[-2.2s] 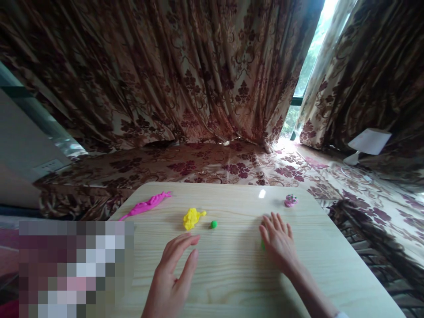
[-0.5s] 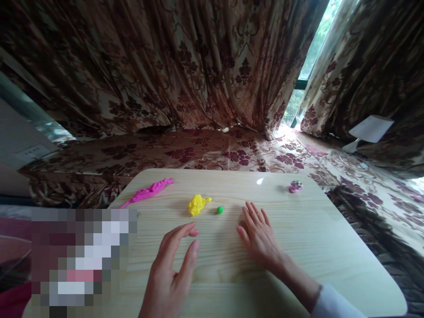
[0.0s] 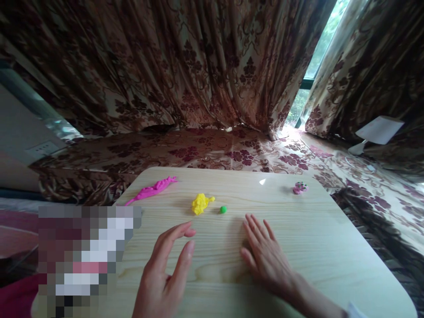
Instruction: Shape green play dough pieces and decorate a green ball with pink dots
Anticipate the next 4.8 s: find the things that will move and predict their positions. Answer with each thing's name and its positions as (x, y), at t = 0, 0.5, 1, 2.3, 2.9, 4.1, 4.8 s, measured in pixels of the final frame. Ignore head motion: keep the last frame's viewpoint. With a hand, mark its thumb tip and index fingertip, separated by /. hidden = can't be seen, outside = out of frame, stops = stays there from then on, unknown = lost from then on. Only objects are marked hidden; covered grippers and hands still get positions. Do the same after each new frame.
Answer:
large green play dough piece: hidden hidden hidden hidden (255, 223) (248, 257) (244, 246)
left hand: (192, 246)/(191, 226) (190, 245)/(188, 226) (195, 245)/(193, 225) (195, 250)/(193, 229) (218, 252)/(220, 234) (247, 264)/(253, 245) (241, 255)/(246, 245)
right hand: (243, 244)/(242, 220) (242, 250)/(238, 224) (242, 251)/(237, 224) (237, 260)/(230, 230) (257, 229)/(252, 222) (264, 259)/(255, 246) (251, 254)/(241, 236)

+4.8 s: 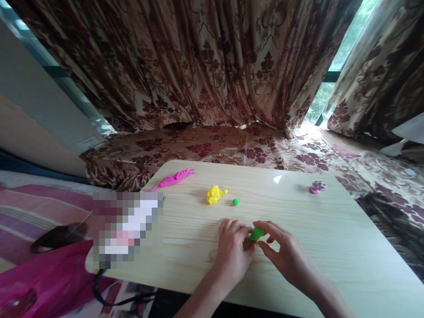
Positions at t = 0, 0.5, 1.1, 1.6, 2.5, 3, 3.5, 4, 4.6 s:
left hand: (252, 244)/(258, 235) (252, 243)/(255, 237) (252, 241)/(251, 243) (249, 242)/(253, 236) (252, 241)/(254, 246) (252, 244)/(257, 239) (252, 244)/(256, 244) (250, 245)/(256, 237) (253, 245)/(257, 238)
right hand: (263, 243)/(253, 225) (260, 243)/(253, 236) (260, 243)/(252, 235) (262, 244)/(253, 229) (262, 243)/(257, 237) (264, 243)/(252, 239) (263, 243)/(251, 241) (263, 241)/(251, 238) (268, 241)/(255, 223)

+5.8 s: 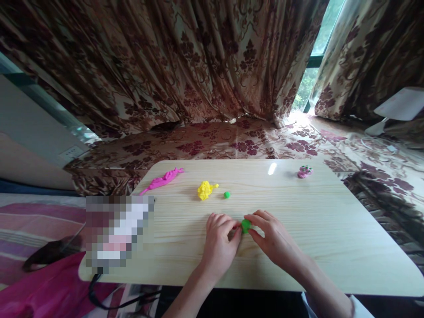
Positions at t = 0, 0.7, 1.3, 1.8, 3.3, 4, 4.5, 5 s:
large green play dough piece: (246, 226) (249, 228) (247, 230) (246, 229) (251, 238) (249, 220) (250, 217) (252, 218)
left hand: (239, 228)/(243, 228) (245, 234)/(252, 220) (242, 235)/(246, 224) (227, 229)/(231, 217) (243, 243)/(253, 233) (247, 224)/(249, 213) (249, 221)/(251, 222) (249, 224)/(251, 221)
right hand: (253, 230)/(244, 219) (258, 230)/(251, 223) (255, 249)/(248, 226) (256, 252)/(250, 225) (271, 261)/(261, 231) (259, 224)/(252, 213) (253, 222)/(250, 224) (256, 223)/(254, 226)

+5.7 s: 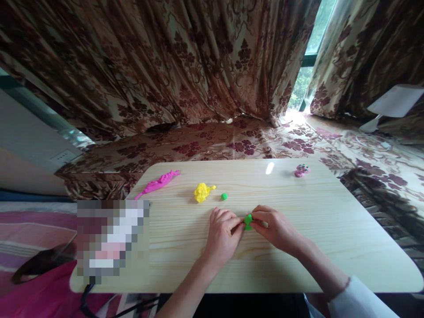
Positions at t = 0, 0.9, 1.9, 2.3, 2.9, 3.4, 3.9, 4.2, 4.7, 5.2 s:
large green play dough piece: (248, 222) (247, 224) (247, 222) (246, 225) (247, 225) (244, 232) (249, 236) (252, 225) (243, 238) (251, 253)
left hand: (243, 225)/(247, 224) (246, 228)/(248, 227) (244, 227)/(245, 229) (241, 229)/(244, 228) (236, 231)/(243, 217) (239, 240)/(243, 223) (247, 243)/(249, 234) (238, 238)/(241, 224) (237, 237)/(248, 233) (240, 245)/(240, 242)
right hand: (253, 223)/(250, 227) (252, 227)/(250, 233) (252, 225)/(253, 232) (248, 227)/(243, 225) (255, 231)/(249, 220) (259, 232)/(253, 215) (254, 242)/(246, 226) (258, 244)/(250, 221) (264, 259)/(250, 233) (256, 262)/(251, 244)

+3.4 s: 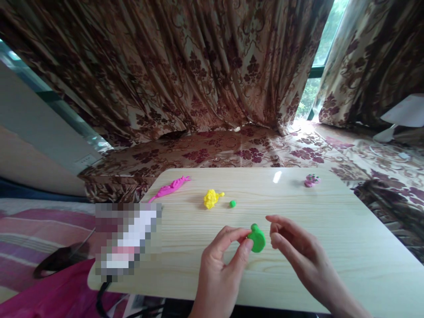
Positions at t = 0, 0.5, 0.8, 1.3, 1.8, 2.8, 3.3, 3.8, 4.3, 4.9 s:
large green play dough piece: (256, 238) (262, 242) (265, 231) (256, 244) (265, 259) (270, 264) (267, 263) (272, 268) (271, 273) (271, 266)
left hand: (252, 245)/(255, 229) (260, 250)/(262, 240) (251, 243)/(253, 230) (250, 243)/(261, 239) (254, 250)/(253, 248) (266, 274)/(254, 241) (260, 265)/(252, 240) (263, 272)/(262, 254) (260, 260)/(263, 257) (264, 270)/(262, 247)
right hand: (271, 240)/(264, 222) (266, 249)/(258, 232) (270, 251)/(263, 228) (277, 266)/(264, 239) (270, 268)/(264, 250) (275, 281)/(259, 250) (279, 281)/(260, 248) (281, 282)/(263, 256) (276, 285)/(257, 259) (279, 287)/(260, 262)

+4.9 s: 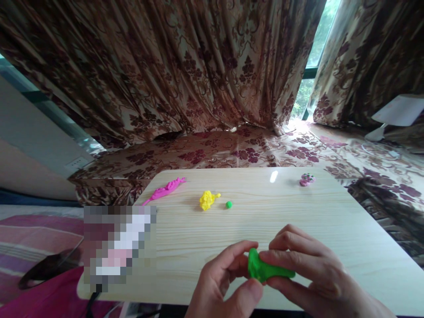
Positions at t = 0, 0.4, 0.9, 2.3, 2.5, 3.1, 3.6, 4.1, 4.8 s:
large green play dough piece: (267, 269) (267, 267) (263, 266) (258, 265) (259, 265) (261, 263) (254, 269) (262, 266) (265, 264)
left hand: (259, 274)/(258, 249) (261, 276)/(257, 250) (251, 264)/(254, 248) (247, 254)/(256, 261) (247, 252)/(256, 272) (252, 261)/(254, 249) (247, 252)/(260, 263) (247, 253)/(257, 254) (254, 272)/(251, 251)
right hand: (275, 290)/(255, 265) (276, 283)/(256, 255) (276, 279)/(256, 264) (278, 278)/(260, 255) (277, 284)/(258, 256) (269, 278)/(252, 251) (272, 283)/(253, 262) (275, 281)/(260, 251) (273, 280)/(258, 260)

